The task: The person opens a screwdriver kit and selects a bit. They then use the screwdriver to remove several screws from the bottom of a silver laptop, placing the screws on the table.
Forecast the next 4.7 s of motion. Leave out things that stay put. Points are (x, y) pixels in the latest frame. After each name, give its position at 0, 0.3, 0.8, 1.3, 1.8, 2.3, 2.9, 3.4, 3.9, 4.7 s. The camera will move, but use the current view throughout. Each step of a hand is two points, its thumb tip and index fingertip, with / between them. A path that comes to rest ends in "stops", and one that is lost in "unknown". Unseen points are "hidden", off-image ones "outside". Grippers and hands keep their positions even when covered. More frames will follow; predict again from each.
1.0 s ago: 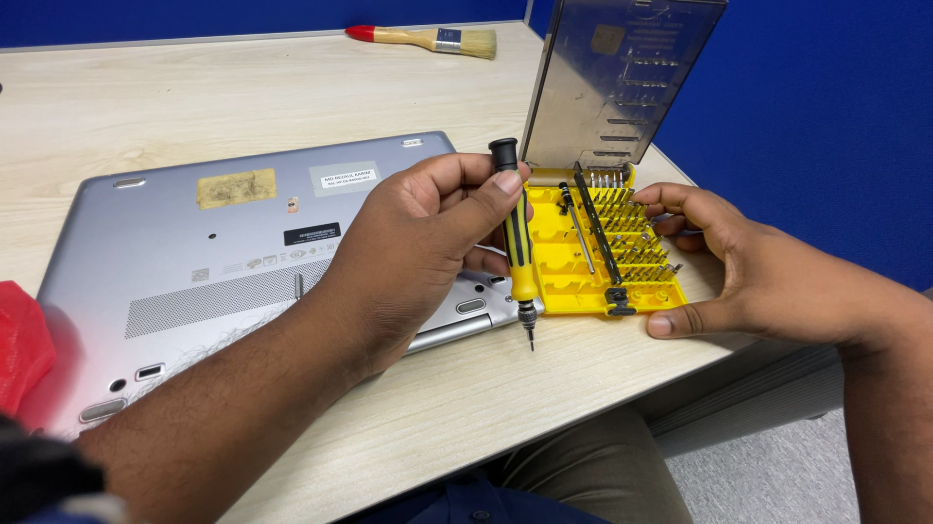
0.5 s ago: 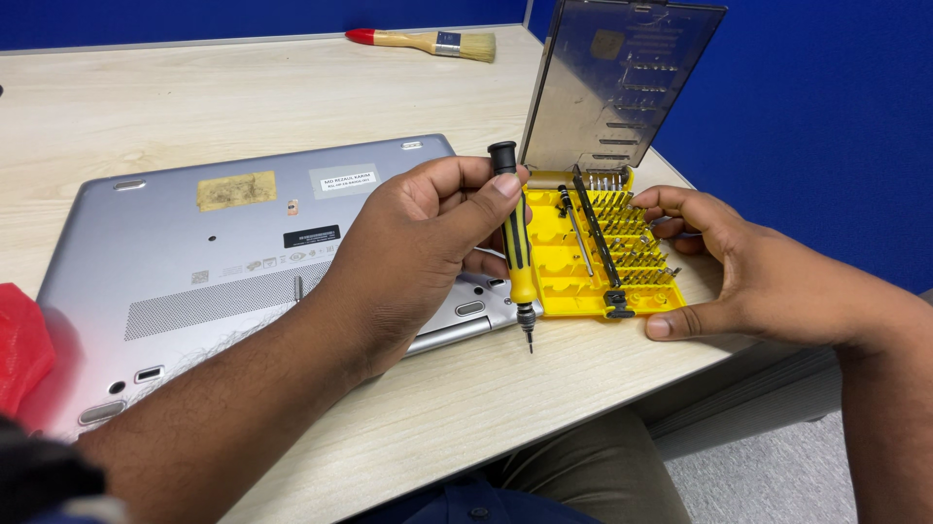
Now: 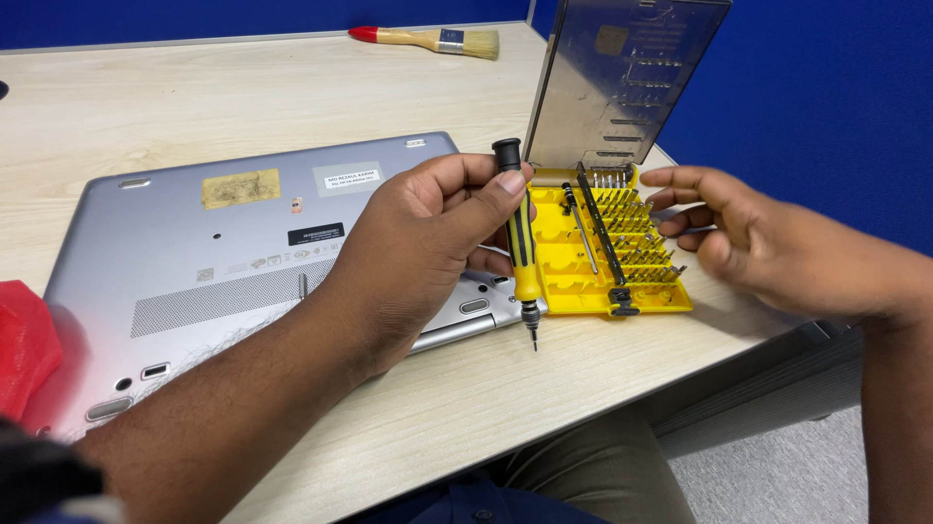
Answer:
right hand: (686, 251)/(655, 183) (668, 156)/(634, 165) (616, 159)/(601, 171) (605, 174)/(599, 165) (598, 161)/(594, 163) (634, 136)/(612, 169) (646, 148)/(608, 176) (653, 156)/(657, 160) (656, 169)/(661, 161) (600, 203)/(618, 188)

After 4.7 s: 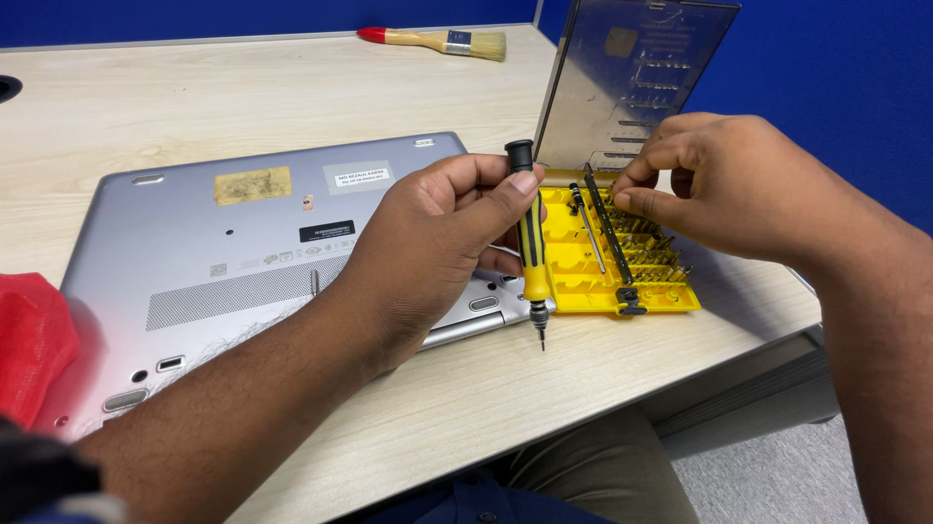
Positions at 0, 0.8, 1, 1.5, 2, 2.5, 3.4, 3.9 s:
yellow and black screwdriver: (531, 239) (530, 243) (530, 243) (530, 242) (530, 242) (526, 239) (226, 148) (252, 179)
small metal screwdriver bit: (612, 204) (615, 165) (610, 172) (607, 179) (598, 184) hidden hidden hidden
right hand: (611, 203)/(630, 189) (628, 152)/(645, 142) (624, 159)/(639, 148) (624, 167)/(635, 158) (620, 178)/(618, 167) (638, 176)/(635, 166) (361, 277)/(351, 262) (315, 309)/(303, 299)

